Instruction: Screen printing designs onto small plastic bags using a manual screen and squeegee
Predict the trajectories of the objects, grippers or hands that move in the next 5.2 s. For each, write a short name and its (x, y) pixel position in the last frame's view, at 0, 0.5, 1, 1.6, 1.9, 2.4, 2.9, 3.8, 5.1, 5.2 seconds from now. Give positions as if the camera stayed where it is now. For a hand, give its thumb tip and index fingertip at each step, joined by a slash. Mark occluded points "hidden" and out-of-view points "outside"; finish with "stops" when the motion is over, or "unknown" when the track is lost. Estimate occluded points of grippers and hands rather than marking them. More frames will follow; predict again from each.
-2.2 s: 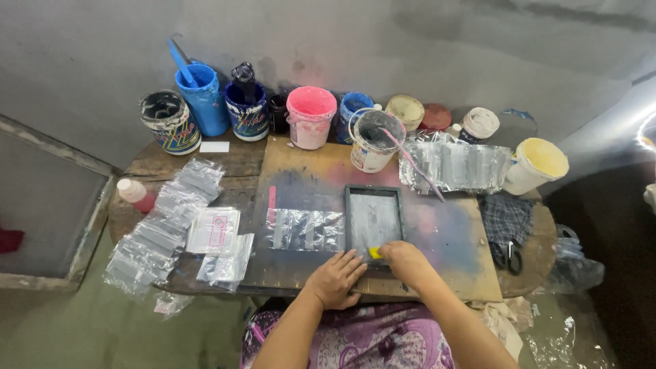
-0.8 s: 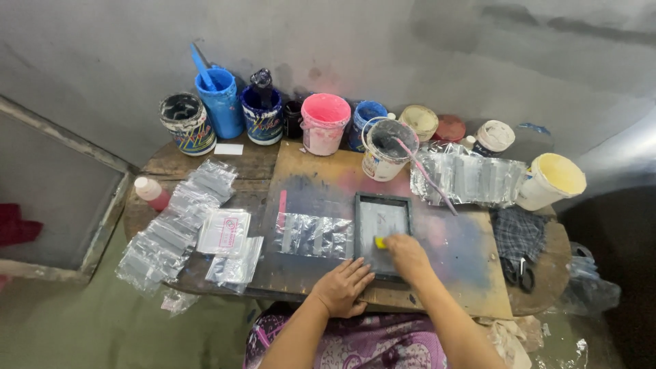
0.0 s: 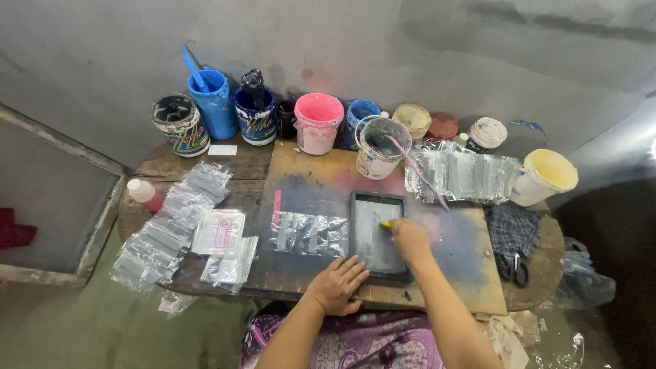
yellow squeegee: (387, 223) (386, 227) (377, 219) (377, 260) (377, 259) (382, 248) (374, 229) (383, 259) (380, 203) (379, 209)
left hand: (361, 303)/(369, 271) (362, 303)/(368, 272) (361, 303)/(368, 271) (367, 280)/(369, 258) (370, 246)/(358, 229) (364, 224)/(358, 209) (355, 228)/(356, 206) stops
right hand: (398, 235)/(393, 232) (393, 228)/(389, 230) (389, 228)/(383, 223) (390, 266)/(381, 264) (391, 263)/(383, 264) (390, 251)/(387, 250) (386, 234)/(377, 230) (395, 264)/(385, 259) (387, 209)/(385, 207) (388, 211)/(382, 211)

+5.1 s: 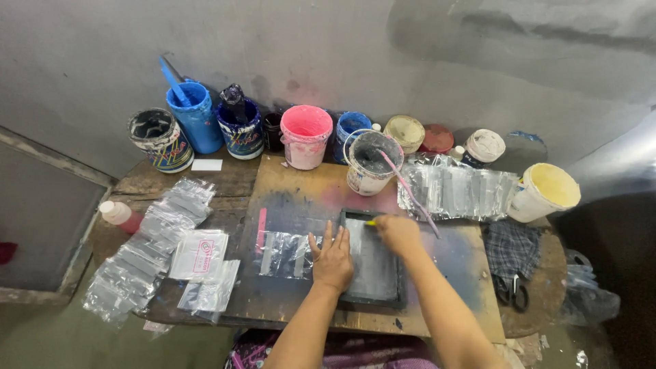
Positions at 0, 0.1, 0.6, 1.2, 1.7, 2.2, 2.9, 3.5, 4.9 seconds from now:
yellow squeegee: (372, 222) (370, 229) (367, 270) (368, 281) (376, 236) (365, 242) (382, 242) (380, 249) (374, 251)
left hand: (344, 252)/(346, 230) (344, 252)/(346, 231) (343, 251)/(346, 230) (350, 273)/(343, 251) (371, 303)/(341, 255) (369, 303)/(340, 255) (370, 304)/(342, 254) (370, 304)/(343, 255) (371, 306)/(345, 262)
right hand: (379, 229)/(377, 227) (381, 231)/(374, 231) (381, 273)/(374, 276) (380, 284)/(376, 289) (380, 242)/(378, 238) (373, 245)/(367, 244) (386, 249)/(383, 243) (387, 252)/(384, 253) (382, 255)/(378, 258)

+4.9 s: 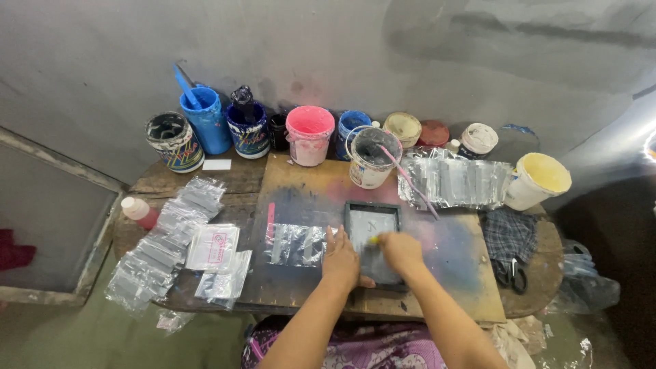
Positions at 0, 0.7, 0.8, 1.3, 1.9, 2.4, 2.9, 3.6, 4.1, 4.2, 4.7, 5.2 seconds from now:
yellow squeegee: (376, 240) (376, 260) (378, 259) (368, 225) (360, 213) (356, 230) (364, 265) (392, 276) (371, 256) (374, 268) (380, 223) (385, 276)
right hand: (384, 243)/(380, 247) (387, 261)/(381, 261) (387, 258)/(384, 262) (379, 227)/(372, 229) (368, 215)/(366, 217) (363, 229)/(361, 233) (372, 259)/(369, 263) (401, 265)/(396, 272) (381, 256)/(377, 260) (386, 270)/(382, 273) (388, 222)/(387, 225) (396, 277)/(395, 280)

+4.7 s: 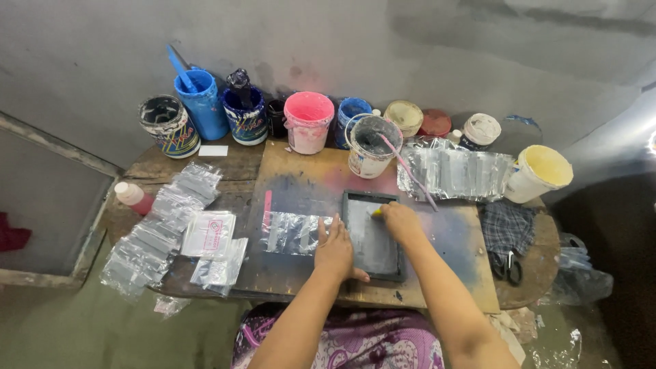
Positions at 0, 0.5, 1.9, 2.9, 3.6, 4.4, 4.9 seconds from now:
yellow squeegee: (378, 213) (380, 269) (377, 203) (382, 340) (397, 329) stops
left hand: (372, 282)/(345, 231) (372, 281)/(346, 232) (370, 282)/(344, 233) (357, 307)/(335, 263) (352, 300)/(334, 248) stops
right hand: (387, 212)/(385, 215) (392, 267)/(391, 270) (389, 203)/(386, 205) (385, 271)/(390, 259) (399, 263)/(408, 253) stops

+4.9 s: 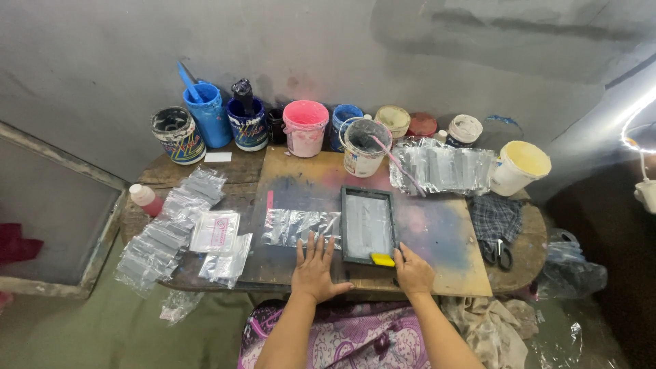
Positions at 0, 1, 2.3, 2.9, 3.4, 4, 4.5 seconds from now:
yellow squeegee: (382, 259) (382, 259) (382, 259) (403, 265) (411, 261) (421, 260) (423, 272)
small black-framed printing screen: (369, 227) (372, 223) (420, 238) stops
left hand: (353, 285)/(332, 237) (353, 284)/(331, 237) (271, 256)/(267, 247) (267, 247)/(263, 242) (267, 248)/(263, 241) (268, 247)/(263, 242) (264, 240)/(254, 238)
right hand: (396, 251)/(399, 244) (398, 250)/(400, 244) (431, 245)/(436, 238) (412, 261)/(417, 258) (407, 265)/(406, 261) (428, 263)/(428, 261) (380, 267)/(373, 260)

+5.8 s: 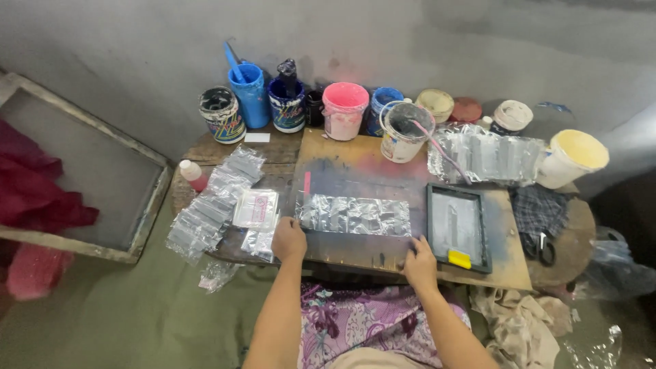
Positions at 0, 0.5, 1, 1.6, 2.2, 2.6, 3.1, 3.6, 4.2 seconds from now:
strip of clear plastic bags: (355, 215) (347, 227) (342, 232) (342, 234) (343, 235) (350, 237) (267, 218) (209, 197) (216, 204)
left hand: (297, 224)/(298, 227) (288, 250)/(285, 246) (291, 258)/(291, 256) (292, 263)/(295, 262) (288, 262)/(291, 261) (297, 259)/(298, 258) (209, 247)/(214, 248) (167, 253)/(172, 251) (175, 260)/(182, 258)
right hand: (407, 254)/(408, 241) (406, 231)/(411, 227) (398, 232)/(404, 230) (400, 232)/(405, 230) (398, 231)/(401, 227) (406, 224)/(407, 217) (322, 172)/(321, 164) (262, 153)/(254, 150) (258, 159)/(253, 161)

